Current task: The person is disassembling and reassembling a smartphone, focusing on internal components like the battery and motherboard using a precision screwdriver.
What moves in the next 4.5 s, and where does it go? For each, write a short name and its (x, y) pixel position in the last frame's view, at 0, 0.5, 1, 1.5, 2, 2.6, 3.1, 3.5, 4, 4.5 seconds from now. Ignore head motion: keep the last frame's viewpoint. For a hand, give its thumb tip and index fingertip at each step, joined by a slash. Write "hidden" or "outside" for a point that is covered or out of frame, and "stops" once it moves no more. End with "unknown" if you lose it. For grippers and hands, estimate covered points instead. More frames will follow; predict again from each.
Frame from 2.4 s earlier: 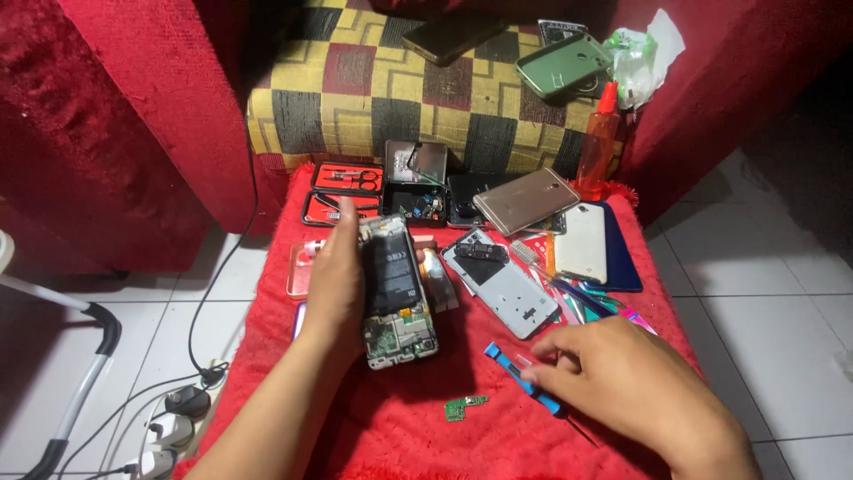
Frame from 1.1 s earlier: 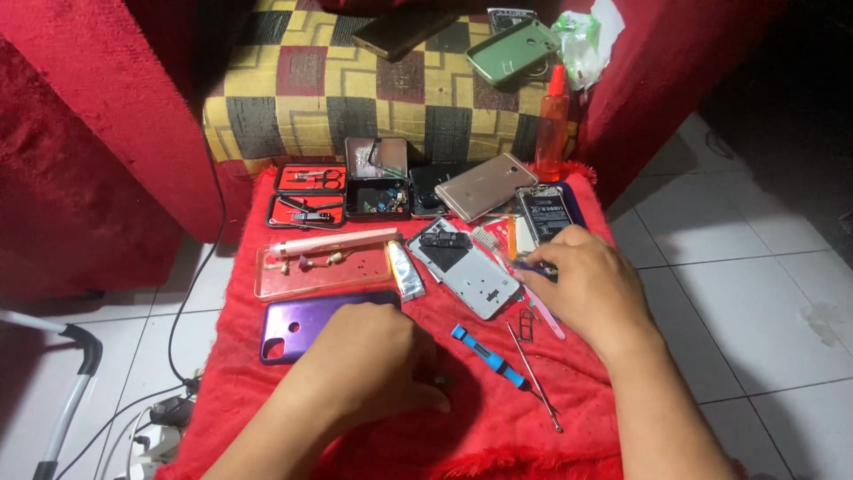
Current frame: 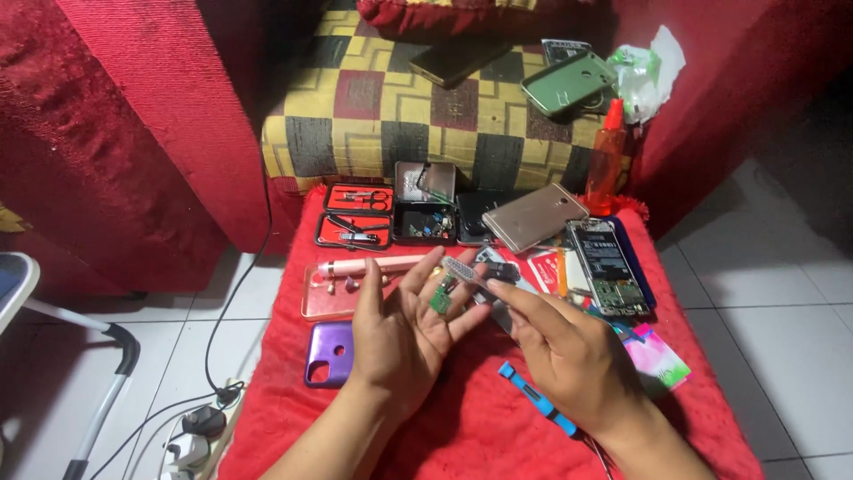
small green circuit board: (443, 296) (438, 291) (440, 293) (441, 295) (449, 303) (444, 308) (457, 299) (469, 282) stops
blue-handled toothbrush: (500, 289) (470, 302) (477, 298) (486, 281) (494, 288) (485, 304) (490, 297) (516, 286) (525, 292) (542, 279)
left hand: (366, 258)/(443, 244) (336, 255)/(439, 237) (338, 261)/(444, 242) (339, 263)/(448, 243) (351, 259)/(456, 247) (351, 260)/(452, 254) (453, 306)/(468, 265) (451, 285)/(464, 260) (455, 285)/(453, 261) (459, 290)/(458, 264)
right hand: (518, 325)/(495, 284) (509, 337)/(477, 300) (511, 331)/(478, 297) (519, 316)/(489, 278) (522, 320)/(496, 285) (517, 333)/(489, 298) (523, 331)/(496, 293) (533, 311)/(517, 275) (531, 308)/(528, 282) (564, 292)/(550, 291)

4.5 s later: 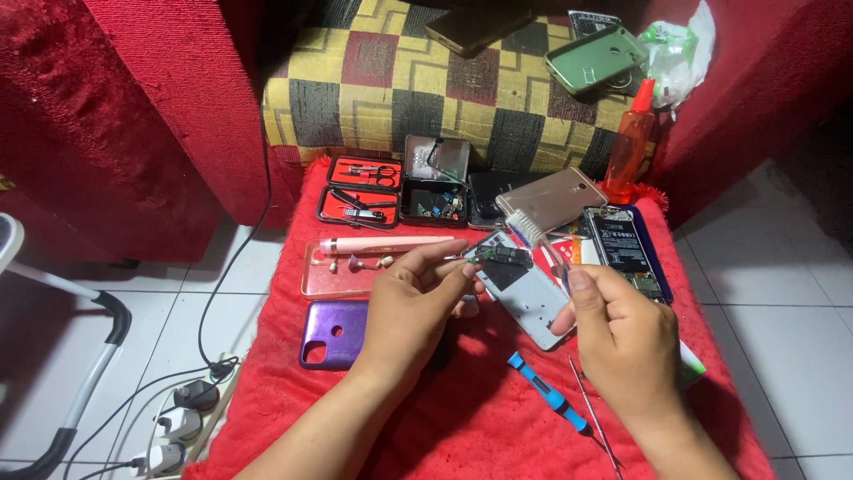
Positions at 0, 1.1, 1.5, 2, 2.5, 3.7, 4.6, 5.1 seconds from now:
small green circuit board: (472, 263) (496, 278) (475, 254) (479, 269) hidden (462, 269) hidden hidden
blue-handled toothbrush: (556, 265) (571, 277) (538, 271) (522, 276) (587, 264) (503, 297) (639, 254) (665, 373)
left hand: (466, 274)/(465, 245) (504, 302)/(504, 255) (476, 278)/(481, 263) (486, 288)/(499, 281) (496, 309)/(516, 285) (372, 238)/(478, 228) (472, 282)/(490, 264) (508, 325)/(513, 274)
right hand: (578, 280)/(562, 278) (529, 313)/(525, 300) (556, 297)/(536, 266) (552, 315)/(524, 274) (570, 290)/(562, 278) (524, 324)/(498, 297) (630, 281)/(617, 236) (540, 318)/(535, 306)

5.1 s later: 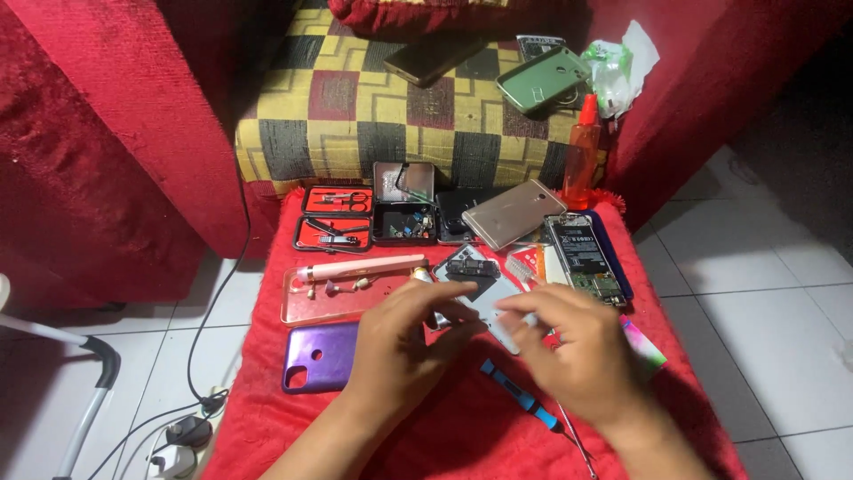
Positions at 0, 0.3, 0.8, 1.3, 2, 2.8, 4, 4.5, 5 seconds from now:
small green circuit board: hidden (450, 327) (392, 349) (420, 350) (412, 364) stops
purple phone back cover: (324, 357) (324, 357) (361, 364) (396, 382) (403, 371) stops
pink rotary grinder pen: (361, 267) (361, 267) (361, 267) (361, 267) (355, 261) (581, 295) (539, 302) (535, 305) (532, 306)
left hand: (475, 334)/(474, 286) (466, 341)/(464, 280) (367, 393)/(363, 341) (411, 422)/(400, 337) (301, 281)/(301, 261) (383, 301)/(389, 294) (322, 337)/(304, 325) (336, 313)/(317, 312) (325, 327)/(324, 325)
right hand: (503, 325)/(499, 315) (481, 327)/(475, 325) (407, 368)/(407, 359) (436, 393)/(433, 360) (425, 382)/(427, 344) (533, 282)/(511, 291) (517, 299)/(489, 293) (509, 304)/(483, 297) (505, 305)/(482, 297)

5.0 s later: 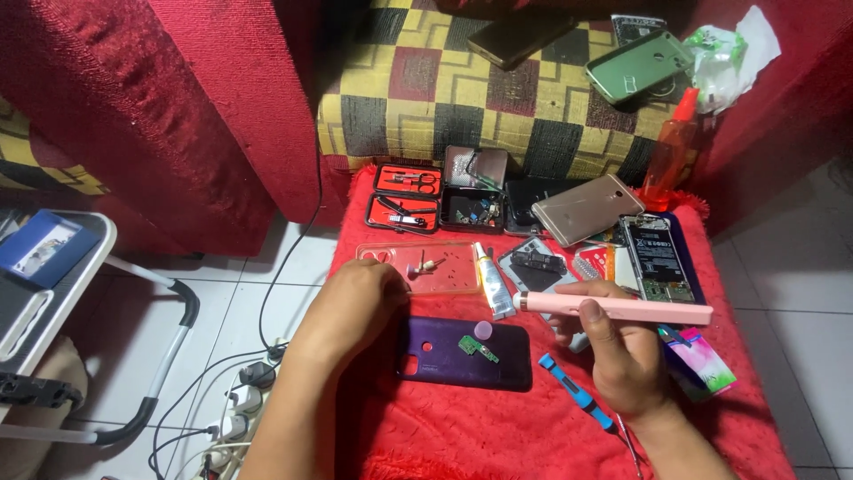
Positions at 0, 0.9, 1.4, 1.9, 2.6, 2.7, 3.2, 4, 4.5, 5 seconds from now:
pink rotary grinder pen: (613, 308) (614, 313) (635, 314) (635, 310) (631, 308) (627, 311) (630, 314) (577, 326) (597, 328) (599, 353)
thin metal grinding bit: hidden hidden (525, 294) (534, 302) (534, 302) (534, 307) (529, 306) (492, 355) (507, 357) (494, 364)
left hand: (396, 300)/(394, 298) (431, 265)/(428, 249) (509, 305)/(501, 297) (513, 306)/(505, 303) (517, 312)/(529, 302) (516, 315)/(530, 306) (519, 315)/(523, 307) (456, 350)/(458, 334) (457, 354)/(464, 337) (473, 336)/(476, 313)
right hand: (587, 304)/(559, 292) (583, 309)/(560, 287) (607, 314)/(577, 286) (619, 308)/(584, 292) (617, 307)/(580, 291) (614, 309)/(580, 294) (611, 313)/(579, 292) (535, 343)/(517, 337) (556, 336)/(534, 333) (575, 361)/(542, 345)

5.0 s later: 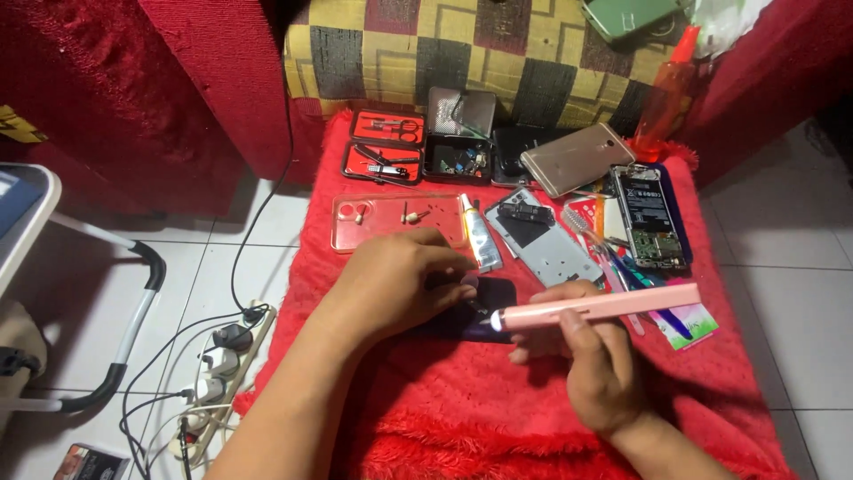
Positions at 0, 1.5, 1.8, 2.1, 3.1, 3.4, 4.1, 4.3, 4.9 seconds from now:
pink rotary grinder pen: (596, 307) (593, 321) (598, 295) (608, 297) (588, 311) (601, 335) (581, 359) (579, 354) (580, 340)
pink grinding disc bit: (469, 283) (451, 269) stops
thin metal grinding bit: (485, 321) (489, 293) (496, 309) (492, 305) (483, 312) (491, 306) (482, 317) stops
left hand: (463, 292)/(467, 269) (493, 410)/(457, 298) (493, 410)/(459, 298) (491, 409)/(457, 300) stops
right hand: (570, 315)/(535, 301) (534, 319)/(524, 294) (554, 304)/(542, 293) (584, 298)/(541, 281) (550, 313)/(523, 298) (543, 320)/(528, 305) (540, 348)/(505, 330) (541, 348)/(502, 327) (550, 336)/(504, 321)

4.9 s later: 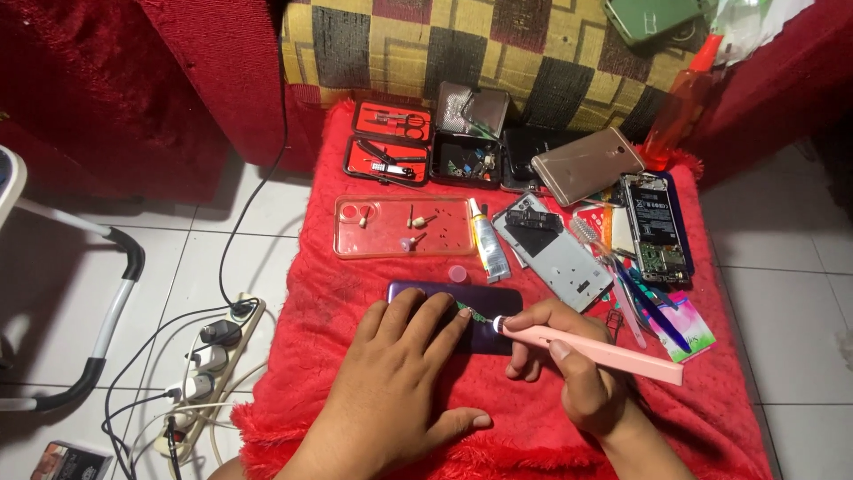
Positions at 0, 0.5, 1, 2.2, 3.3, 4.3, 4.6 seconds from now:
left hand: (494, 417)/(458, 308) (495, 415)/(462, 309) (459, 369)/(463, 309) (451, 356)/(465, 309) stops

